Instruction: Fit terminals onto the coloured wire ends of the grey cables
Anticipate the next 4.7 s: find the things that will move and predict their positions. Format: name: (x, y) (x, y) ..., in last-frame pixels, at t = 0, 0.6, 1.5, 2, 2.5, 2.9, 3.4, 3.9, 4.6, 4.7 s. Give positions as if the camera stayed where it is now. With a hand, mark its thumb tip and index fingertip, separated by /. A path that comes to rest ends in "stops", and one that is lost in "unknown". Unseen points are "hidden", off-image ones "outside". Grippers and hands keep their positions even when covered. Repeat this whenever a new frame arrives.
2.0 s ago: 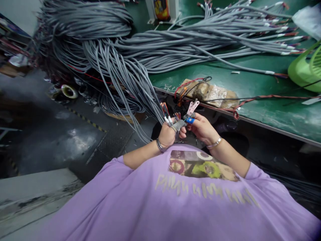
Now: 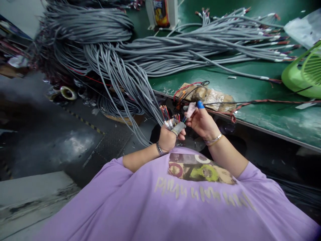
bunch of grey cables with coloured wire ends: (169, 123) (172, 121) (160, 121) (169, 129) (177, 133) (180, 127) (179, 130) (168, 125) (170, 127) (168, 127)
left hand: (185, 122)/(182, 127) (186, 119)/(182, 124) (175, 116)/(179, 120) (187, 136)/(184, 132) (190, 144)/(184, 137) (189, 136)/(189, 133) (193, 136)/(184, 135) (182, 124)/(179, 128) (184, 128)/(179, 134) (183, 127)/(179, 133)
right hand: (199, 98)/(187, 110) (196, 100)/(189, 108) (210, 122)/(207, 124) (193, 135)/(192, 132) (177, 131)/(177, 129) (190, 133)/(191, 133) (183, 128)/(187, 127) (181, 131)/(183, 131) (183, 128)/(187, 128) (188, 125)/(192, 127)

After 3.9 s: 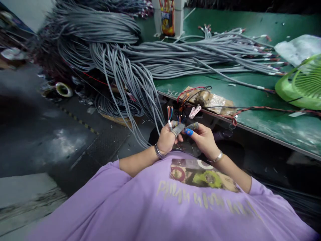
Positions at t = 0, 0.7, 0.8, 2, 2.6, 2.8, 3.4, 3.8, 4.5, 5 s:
left hand: (186, 124)/(182, 129) (187, 128)/(181, 134) (187, 128)/(181, 133) (192, 130)/(184, 136) (189, 127)/(182, 134) (188, 126)/(182, 133) (190, 125)/(183, 129) (191, 123)/(185, 128) (192, 126)/(185, 131) (189, 123)/(183, 128)
right hand: (184, 131)/(186, 131) (187, 129)/(189, 129) (191, 126)/(194, 128) (188, 127)/(188, 126) (187, 126)/(188, 126) (188, 125)/(188, 126) (202, 101)/(191, 113) (201, 99)/(193, 110) (207, 101)/(191, 113) (201, 103)/(190, 110)

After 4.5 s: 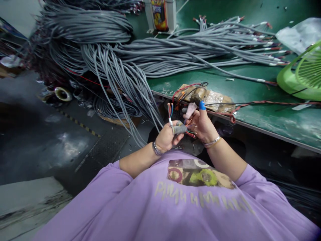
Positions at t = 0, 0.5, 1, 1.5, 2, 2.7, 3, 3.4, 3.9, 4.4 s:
right hand: (203, 99)/(187, 112) (197, 101)/(186, 109) (196, 99)/(189, 109) (195, 102)/(187, 108) (198, 98)/(187, 109) (199, 99)/(187, 109) (197, 100)/(186, 108) (197, 99)/(188, 108) (194, 101)/(188, 108) (198, 99)/(189, 108)

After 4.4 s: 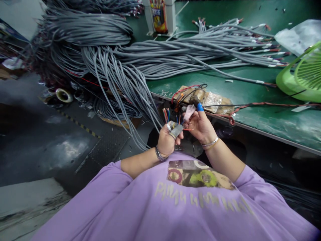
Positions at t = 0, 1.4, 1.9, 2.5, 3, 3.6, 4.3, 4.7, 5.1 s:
bunch of grey cables with coloured wire ends: (169, 126) (168, 124) (174, 130) (171, 128) (171, 131) (165, 128) (173, 125) (169, 128) (169, 123)
left hand: (182, 125)/(178, 131) (182, 125)/(179, 132) (189, 133)/(182, 139) (184, 127)/(179, 133) (184, 130)/(181, 137) (178, 125)/(177, 130) (188, 122)/(182, 129) (185, 126)/(181, 132) (184, 123)/(181, 127)
right hand: (197, 101)/(188, 109) (199, 102)/(185, 110) (188, 130)/(189, 131) (188, 130)/(188, 131) (179, 127)/(184, 128) (196, 114)/(190, 123) (198, 102)/(186, 111) (200, 100)/(187, 112) (199, 103)/(187, 112)

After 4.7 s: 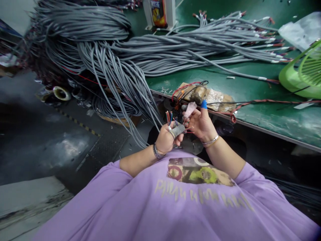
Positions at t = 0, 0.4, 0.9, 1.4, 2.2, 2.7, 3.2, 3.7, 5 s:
bunch of grey cables with coloured wire ends: (170, 127) (170, 121) (172, 122) (170, 126) (172, 123) (172, 128) (171, 126) (175, 130) (166, 126)
left hand: (186, 125)/(181, 130) (185, 121)/(182, 125) (188, 123)/(184, 127) (185, 126)/(182, 131) (186, 119)/(181, 125) (186, 127)/(180, 131) (185, 124)/(180, 131) (191, 132)/(186, 140) (179, 122)/(179, 129)
right hand: (201, 98)/(187, 110) (200, 101)/(188, 110) (197, 97)/(188, 107) (199, 99)/(186, 109) (198, 97)/(188, 109) (191, 118)/(187, 123) (187, 123)/(186, 124) (180, 129)/(184, 127) (196, 113)/(193, 120)

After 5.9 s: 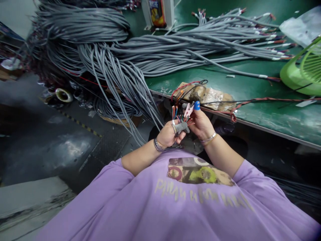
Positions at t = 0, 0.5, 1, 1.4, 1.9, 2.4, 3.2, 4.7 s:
left hand: (187, 123)/(185, 129) (186, 124)/(185, 129) (187, 121)/(184, 127) (188, 123)/(185, 128) (185, 123)/(183, 129) (186, 121)/(184, 127) (185, 120)/(183, 126) (182, 119)/(180, 122)
right hand: (198, 98)/(186, 107) (194, 101)/(186, 109) (197, 100)/(186, 110) (200, 99)/(188, 109) (193, 102)/(187, 108) (195, 97)/(187, 108) (196, 100)/(187, 111) (195, 104)/(193, 113)

